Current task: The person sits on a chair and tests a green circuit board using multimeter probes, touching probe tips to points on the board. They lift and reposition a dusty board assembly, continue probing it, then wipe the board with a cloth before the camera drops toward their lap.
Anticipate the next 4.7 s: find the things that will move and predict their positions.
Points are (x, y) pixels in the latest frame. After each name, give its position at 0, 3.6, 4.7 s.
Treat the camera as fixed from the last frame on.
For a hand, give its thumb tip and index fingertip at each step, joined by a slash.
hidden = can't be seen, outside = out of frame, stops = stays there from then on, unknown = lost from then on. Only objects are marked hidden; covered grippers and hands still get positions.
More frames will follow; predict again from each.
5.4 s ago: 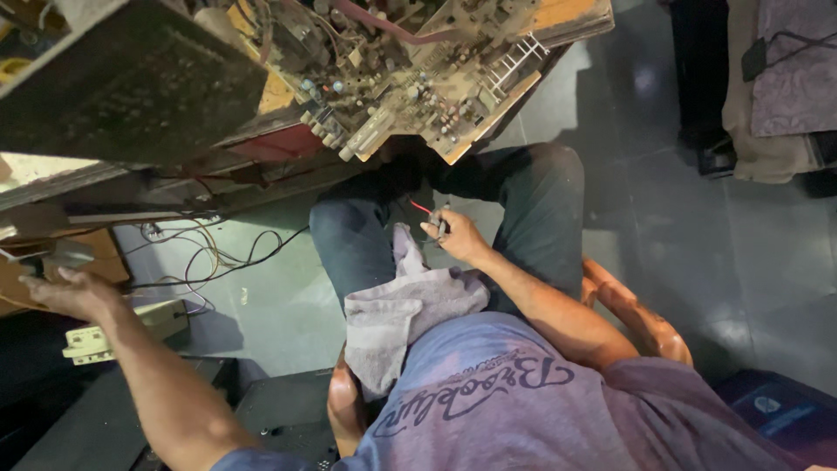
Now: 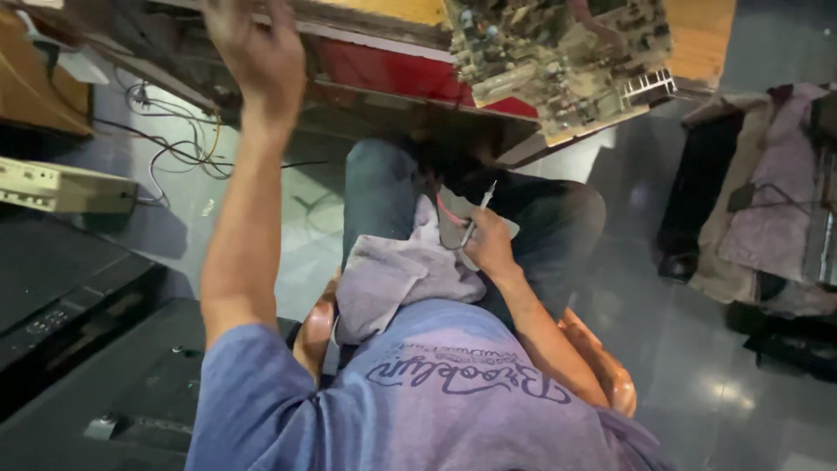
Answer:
dusty green circuit board: (562, 59) (548, 74) (574, 121)
grey multimeter probe with red lead: (479, 216) (399, 8) hidden
grey multimeter probe with black lead: hidden (692, 137) (761, 118)
right hand: (459, 221)/(467, 216) (663, 139)/(656, 118) (737, 110)/(722, 97)

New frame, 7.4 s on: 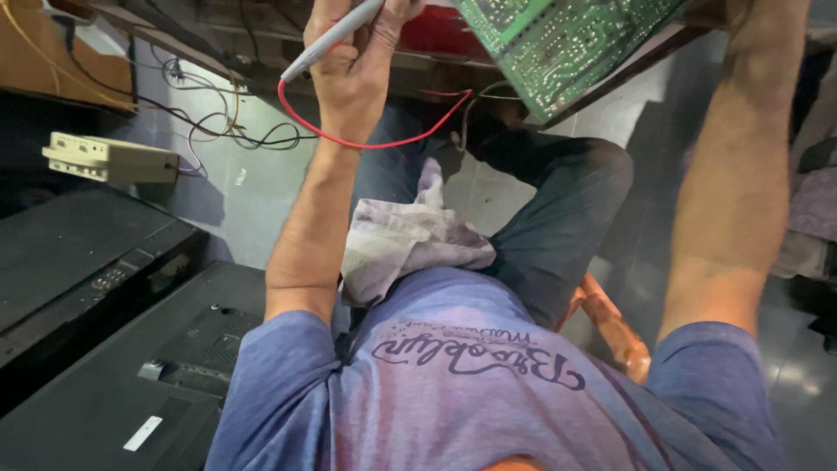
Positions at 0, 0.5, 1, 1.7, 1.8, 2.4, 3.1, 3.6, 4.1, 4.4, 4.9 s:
grey multimeter probe with red lead: (333, 37) (334, 33) (334, 33) (370, 38) (374, 39) (535, 72) (461, 49) (555, 111) (573, 54) (591, 28) (606, 15)
grey multimeter probe with black lead: hidden hidden (805, 87) (474, 95) (470, 85) (502, 43) (454, 28) hidden hidden hidden (299, 11)
left hand: (400, 3)/outside (392, 2)/outside (392, 2)/outside (420, 16)/outside (425, 18)/outside (452, 51)/(435, 7) (439, 31)/outside outside outside outside outside/(380, 7)

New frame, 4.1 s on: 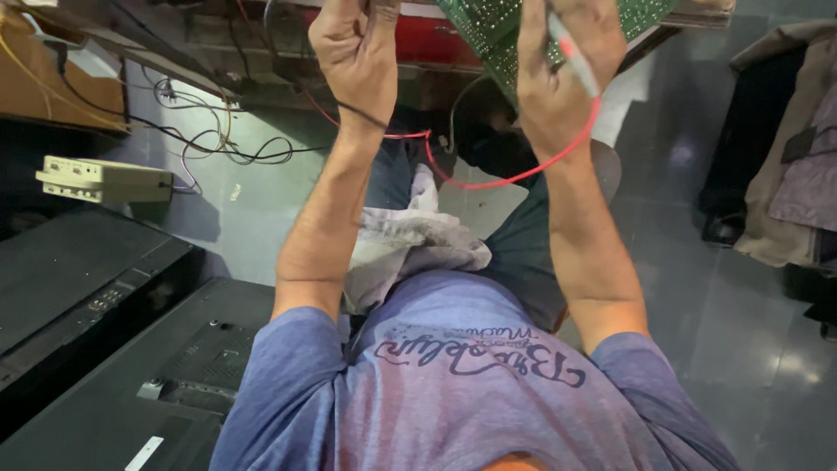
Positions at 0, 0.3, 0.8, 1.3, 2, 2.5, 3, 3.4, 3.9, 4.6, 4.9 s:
grey multimeter probe with red lead: (569, 50) (584, 24) (598, 11) (605, 9) (605, 8) (554, 47) (504, 85) (513, 82) (517, 75) (526, 53) (521, 60)
grey multimeter probe with black lead: hidden hidden (300, 20) (311, 30) (328, 36) (331, 42) (328, 45) (328, 48) (337, 49) (378, 12) (362, 25)
left hand: outside/(390, 3) outside outside/(378, 14) outside/(385, 10) outside/(376, 31) outside/(383, 17) (390, 6)/(373, 19) (394, 4)/(378, 28) (396, 8)/(381, 19) outside outside
right hand: (533, 1)/outside outside/(553, 2) outside/(559, 9) outside/(560, 8) outside/(563, 9) unknown

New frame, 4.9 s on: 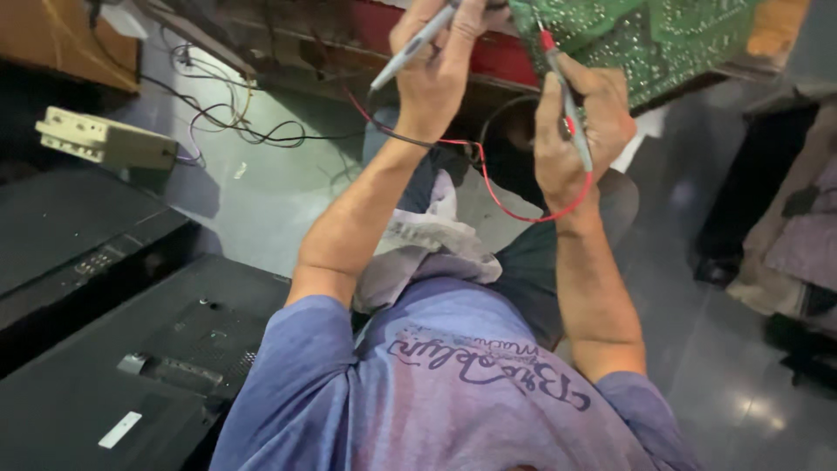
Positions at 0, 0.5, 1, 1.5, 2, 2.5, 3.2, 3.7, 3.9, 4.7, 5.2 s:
grey multimeter probe with red lead: (566, 102) (565, 103) (574, 99) (571, 98) (570, 96) (619, 84) (660, 50) (667, 19) (681, 8) (689, 16) (689, 11)
grey multimeter probe with black lead: (416, 44) (406, 50) (421, 41) (428, 33) (429, 32) (399, 48) (403, 47) (420, 36) (431, 29) (413, 34) (417, 34)
left hand: (475, 2)/outside (462, 9)/(474, 7) outside outside outside (461, 0)/outside outside outside outside outside outside
right hand: (553, 75)/(560, 60) (548, 79)/(558, 60) (556, 69)/(564, 56) (555, 68)/(563, 54) (553, 68)/(562, 53) (600, 46)/(621, 39) outside/(646, 6) outside outside outside/(677, 11) outside

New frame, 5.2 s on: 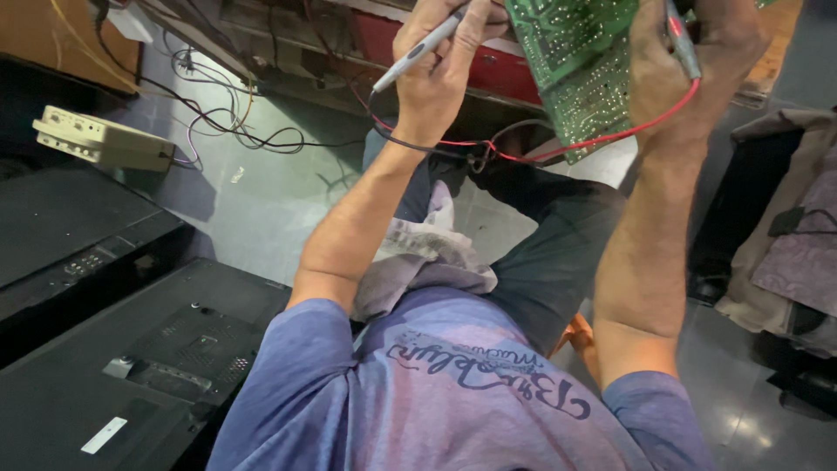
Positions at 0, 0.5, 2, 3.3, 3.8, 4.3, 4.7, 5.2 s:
dusty green circuit board: (595, 55) (595, 55) (595, 55) (642, 91) (638, 88) (581, 126) (574, 146) (603, 142)
grey multimeter probe with red lead: (680, 37) (687, 23) (703, 188) hidden hidden hidden hidden hidden
grey multimeter probe with black lead: (421, 48) (433, 43) (396, 65) (386, 67) (390, 65) (386, 124) (375, 168) (396, 154)
left hand: (480, 11)/outside (489, 4)/outside (457, 19)/(463, 3) (412, 30)/(431, 3) (411, 28)/outside (410, 87)/(438, 63) (400, 137)/(425, 113) (420, 124)/(448, 106)
right hand: outside/(661, 7) outside (700, 171)/(703, 161) unknown

